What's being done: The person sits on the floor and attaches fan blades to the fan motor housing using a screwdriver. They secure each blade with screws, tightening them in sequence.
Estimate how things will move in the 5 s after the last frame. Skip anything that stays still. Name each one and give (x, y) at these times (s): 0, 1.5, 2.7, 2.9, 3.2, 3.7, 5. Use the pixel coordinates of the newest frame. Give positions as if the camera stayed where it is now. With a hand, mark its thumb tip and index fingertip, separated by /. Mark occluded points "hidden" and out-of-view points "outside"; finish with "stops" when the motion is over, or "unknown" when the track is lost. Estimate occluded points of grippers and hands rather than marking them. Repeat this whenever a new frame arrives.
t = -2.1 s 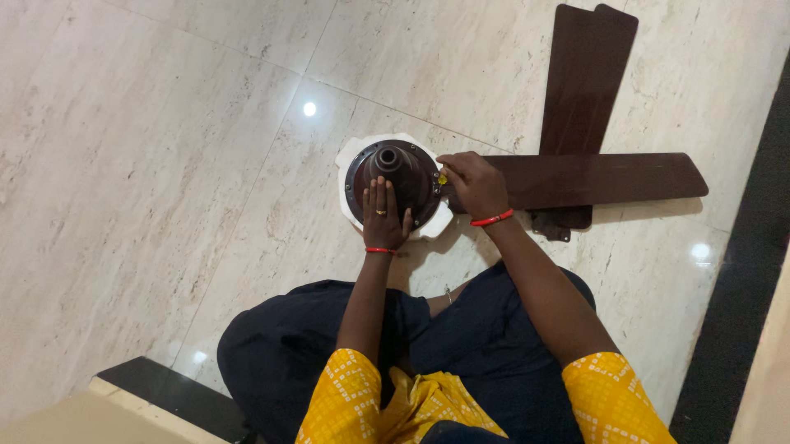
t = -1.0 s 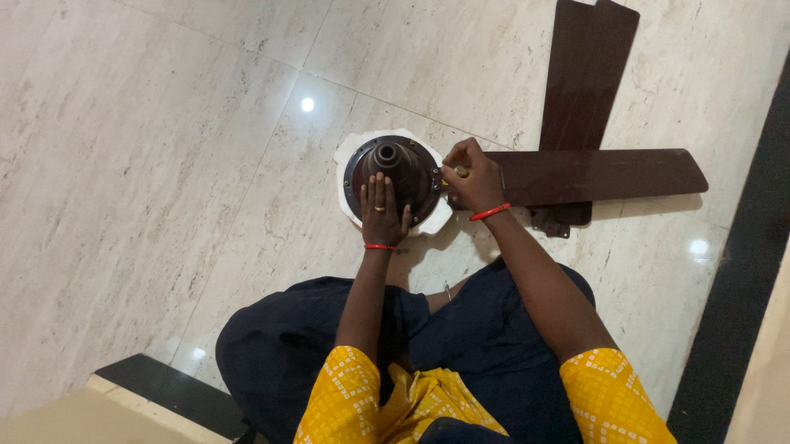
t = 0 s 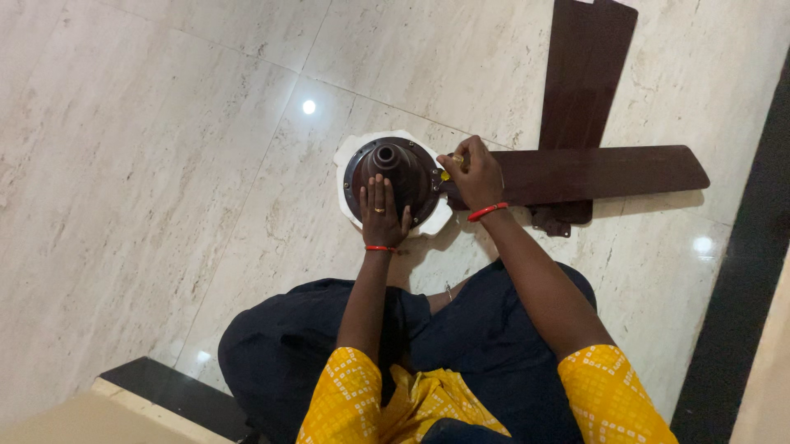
left hand: (407, 205)/(385, 180) (407, 204)/(386, 179) (454, 187)/(447, 170) (454, 180)/(444, 169) (448, 176)/(445, 160) (439, 184)/(443, 172) (441, 177)/(441, 161)
right hand: (437, 156)/(461, 155) (453, 170)/(449, 155) (445, 157)/(472, 172) (443, 157)/(473, 175) (439, 156)/(468, 168) (442, 180)/(440, 167) (443, 169)/(447, 159)

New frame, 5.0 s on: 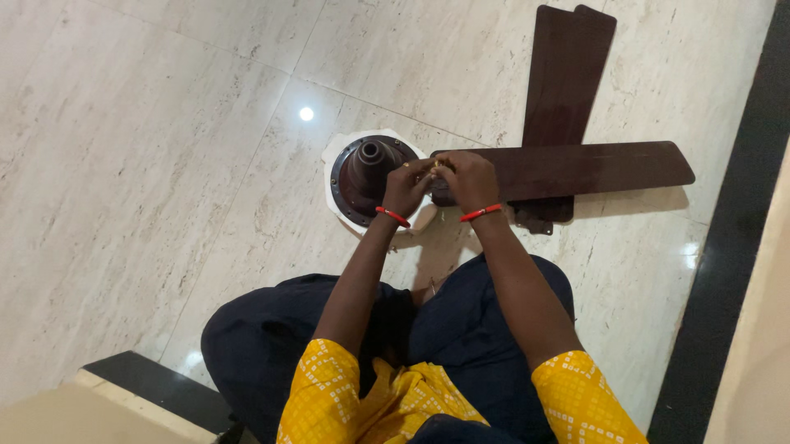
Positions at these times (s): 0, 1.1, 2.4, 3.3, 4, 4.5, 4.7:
yellow-handled screwdriver: (436, 166) (428, 171) (466, 145) (472, 187) (467, 178) (447, 209) (450, 209)
brown fan motor housing: (374, 179) (376, 179) (387, 172) (384, 174) (381, 174) (389, 175) (390, 175)
white foam base: (377, 186) (377, 186) (377, 186) (383, 184) (381, 180) (389, 180) (390, 177)
brown fan blade: (563, 170) (563, 170) (563, 170) (563, 170) (537, 112) (550, 110) (551, 109)
left hand: (433, 176)/(434, 160) (430, 176)/(430, 160) (396, 222)/(392, 199) (382, 223)/(336, 188) (382, 217)/(345, 195) (345, 167)/(342, 144) (351, 151)/(348, 133)
right hand: (435, 168)/(439, 159) (428, 172)/(425, 159) (482, 138)/(491, 137) (453, 191)/(456, 199) (449, 176)/(459, 169) (428, 211)/(434, 215) (430, 210)/(432, 213)

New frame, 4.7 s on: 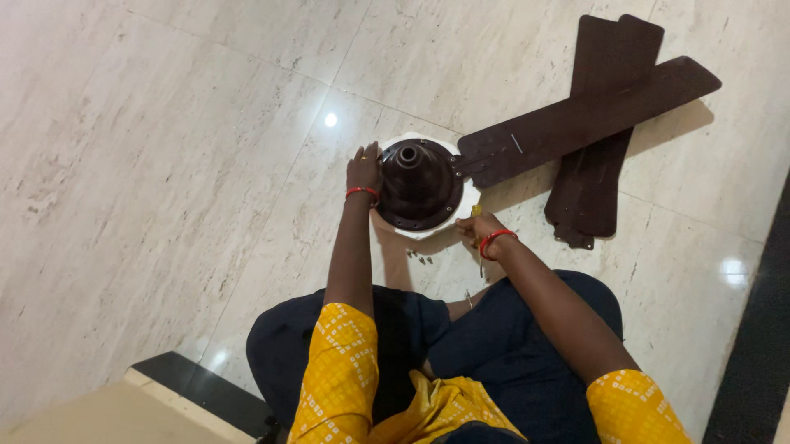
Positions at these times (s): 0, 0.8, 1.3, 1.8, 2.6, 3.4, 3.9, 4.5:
yellow-handled screwdriver: (478, 218) (486, 198) (453, 237) (456, 235) (467, 217) (454, 201) hidden hidden
brown fan blade: (589, 118) (503, 72) (502, 74) (488, 64) (438, 52) (391, 50) (394, 40) (394, 40)
brown fan blade: (597, 150) (597, 150) (597, 150) (597, 150) (597, 150) (597, 150) (628, 114) (638, 121)
left hand: (379, 160)/(375, 143) (378, 193)/(368, 183) (384, 197)/(374, 172) (379, 196)/(367, 174) (378, 207)/(354, 191) (387, 214)/(356, 198) (402, 216)/(383, 196) (407, 223)/(385, 200)
right hand: (458, 220)/(459, 222) (474, 202)/(471, 205) (446, 241)/(437, 239) (436, 243)/(438, 234) (452, 222)/(466, 195) (447, 202)/(469, 179) (576, 193)/(619, 199) (573, 197)/(612, 189)

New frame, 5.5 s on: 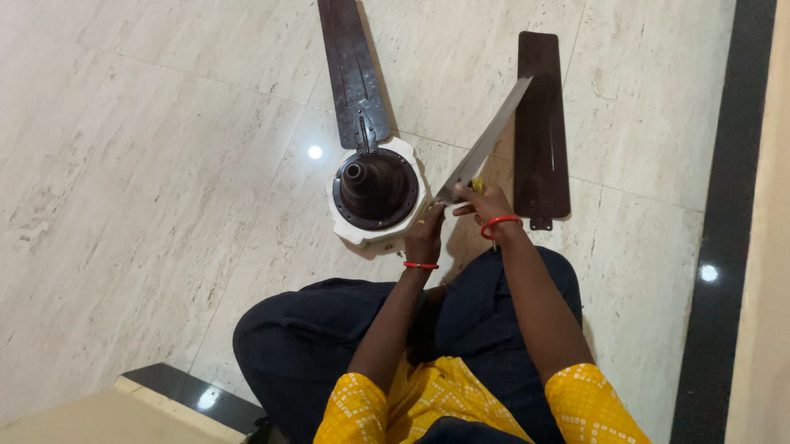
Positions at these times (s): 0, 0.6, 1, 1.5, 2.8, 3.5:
yellow-handled screwdriver: (479, 189) (495, 195) (510, 195) (513, 205) (509, 209) (506, 212)
brown fan blade: (351, 64) (351, 64) (351, 64) (342, 87) (348, 142) (348, 142)
brown fan blade: (486, 142) (492, 167) (519, 168) (526, 182) (533, 184) (535, 190)
left hand: (442, 218)/(442, 205) (407, 209)/(412, 209) (373, 225)/(348, 206) (394, 243)/(335, 226) (352, 252)/(345, 255) (309, 269)/(312, 260)
right hand: (462, 191)/(465, 198) (479, 171)/(494, 185) (500, 167)/(505, 181) (504, 183)/(508, 193) (507, 179)/(497, 198) (503, 190)/(498, 204)

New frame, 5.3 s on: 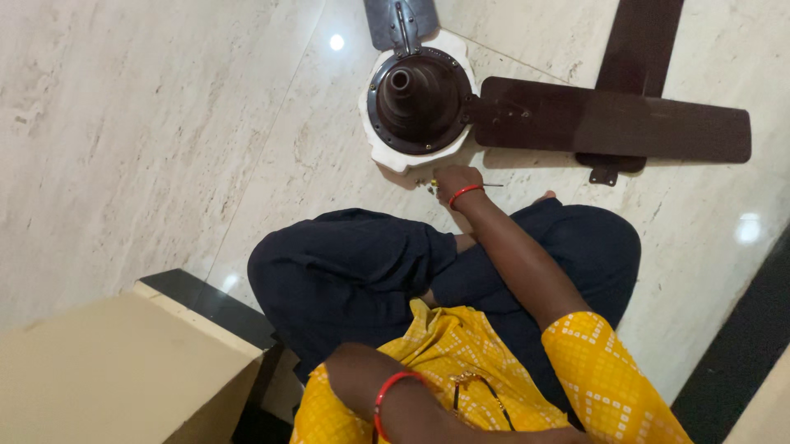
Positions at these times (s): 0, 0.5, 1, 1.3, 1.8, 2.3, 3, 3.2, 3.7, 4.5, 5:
yellow-handled screwdriver: (442, 184) (442, 187) (442, 188) (441, 185) (509, 110) (506, 88) (492, 88) (490, 87) (487, 89) (479, 99) (477, 95)
brown fan motor housing: (418, 100) (418, 100) (418, 100) (418, 100) (418, 100) (417, 89) (420, 82) stops
brown fan blade: (611, 122) (611, 122) (611, 122) (611, 122) (611, 122) (615, 112) (618, 103) (619, 103) (621, 100) stops
right hand: (444, 190)/(443, 182) (444, 192)/(442, 185) (446, 191)/(442, 183) (441, 191)/(444, 183) (504, 119)/(507, 115) (493, 91)/(495, 84) (481, 92)/(484, 83) (482, 92)/(483, 82) (483, 92)/(480, 81) (480, 99)/(471, 89) (477, 91)/(476, 94)

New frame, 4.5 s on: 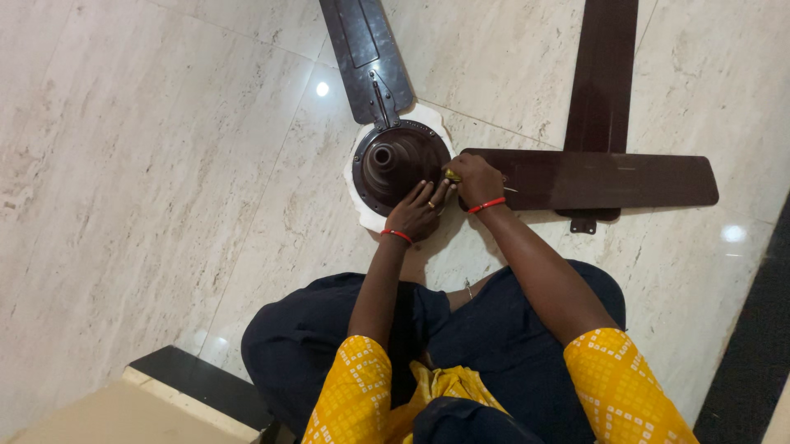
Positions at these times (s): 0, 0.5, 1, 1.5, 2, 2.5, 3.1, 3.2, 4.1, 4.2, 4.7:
yellow-handled screwdriver: (454, 176) (453, 171) (455, 164) (463, 148) (462, 151) (454, 155) (455, 152) (455, 154) stops
right hand: (455, 177)/(446, 168) (452, 168)/(451, 170) (441, 172)/(457, 165) (463, 142)/(468, 133) (459, 147)/(464, 137) (462, 152)/(450, 130) (462, 152)/(454, 130) (459, 151)/(452, 136) (438, 158)/(467, 157) (433, 163)/(449, 150) (445, 162)/(458, 154)

